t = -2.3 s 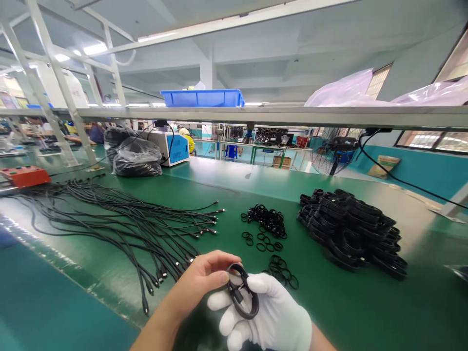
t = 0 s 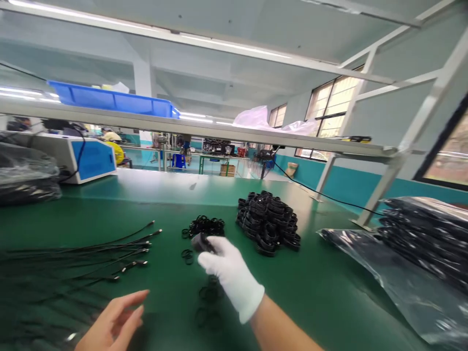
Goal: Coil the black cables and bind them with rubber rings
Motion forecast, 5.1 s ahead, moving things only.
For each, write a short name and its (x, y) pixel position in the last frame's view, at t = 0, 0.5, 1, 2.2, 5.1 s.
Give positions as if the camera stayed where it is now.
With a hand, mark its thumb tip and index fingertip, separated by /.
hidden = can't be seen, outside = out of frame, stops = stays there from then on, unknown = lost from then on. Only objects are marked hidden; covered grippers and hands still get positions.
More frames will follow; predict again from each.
black cable: (203, 245) (289, 250) hidden hidden hidden
black cable: hidden hidden hidden outside (181, 340)
right hand: (201, 257)/(203, 242) (290, 256)/(291, 243) (274, 227)/(276, 220) (153, 320)/outside outside

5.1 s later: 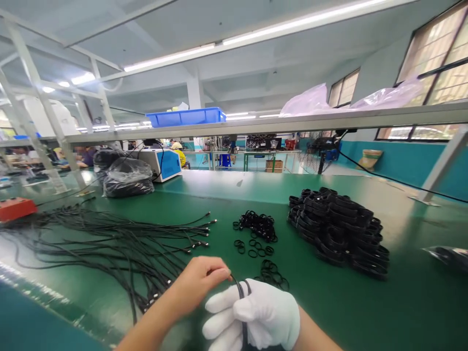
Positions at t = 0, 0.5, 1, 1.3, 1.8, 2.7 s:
black cable: (242, 302) (249, 275) (248, 286) (246, 274) (233, 316) (223, 330)
left hand: (228, 272)/(227, 287) (223, 318)/(224, 331) (216, 282)/(220, 293) (222, 312)/(227, 324) (222, 287)/(224, 295) (212, 322)/(213, 311)
right hand: (243, 313)/(211, 303) (243, 264)/(234, 258) (254, 279)/(239, 272) (242, 263)/(232, 255) (231, 321)/(215, 320) (214, 330)/(201, 335)

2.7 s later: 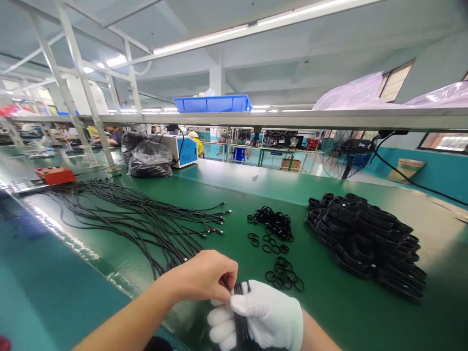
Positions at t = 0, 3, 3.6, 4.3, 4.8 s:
black cable: (241, 310) (245, 306) (249, 291) (240, 299) (240, 295)
left hand: (228, 301)/(230, 291) (238, 288)/(254, 299) (245, 280)/(246, 272) (225, 288)/(241, 287) (230, 284)/(243, 285)

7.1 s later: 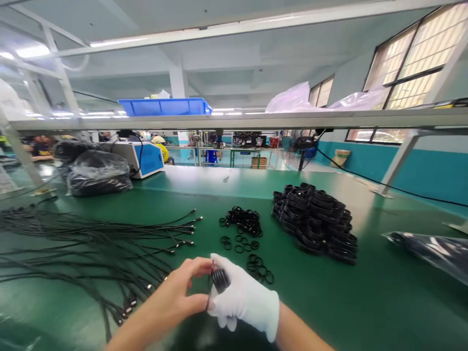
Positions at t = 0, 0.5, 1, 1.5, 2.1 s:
black cable: (220, 281) (209, 276) (214, 277) (221, 278) (224, 286)
black rubber ring: (209, 291) (215, 293) (221, 294) (227, 296) hidden
right hand: (202, 311)/(213, 257) (211, 326)/(214, 249) unknown

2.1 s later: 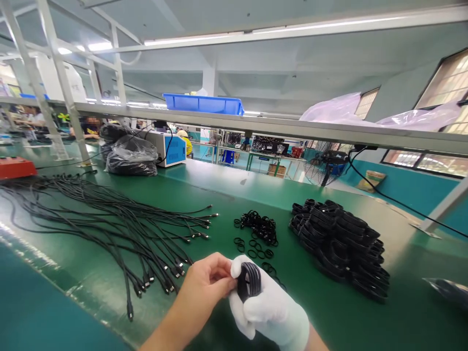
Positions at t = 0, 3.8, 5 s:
black cable: (249, 283) (231, 275) (224, 290)
right hand: (247, 313)/(236, 276) (232, 278)/(224, 262) (216, 304)/(217, 283)

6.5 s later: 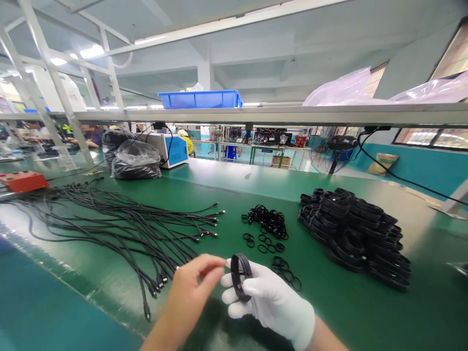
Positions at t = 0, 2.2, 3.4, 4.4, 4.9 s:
black cable: (241, 277) (372, 210) hidden hidden hidden
black cable: (184, 213) (184, 213) (184, 213) (172, 217) (193, 208)
left hand: (224, 269)/(230, 268) (221, 254)/(219, 253) (168, 237)/(167, 231) (180, 218)/(179, 214) (203, 207)/(201, 204)
right hand: (245, 289)/(228, 268) (373, 203)/(371, 199) (233, 283)/(230, 268) unknown

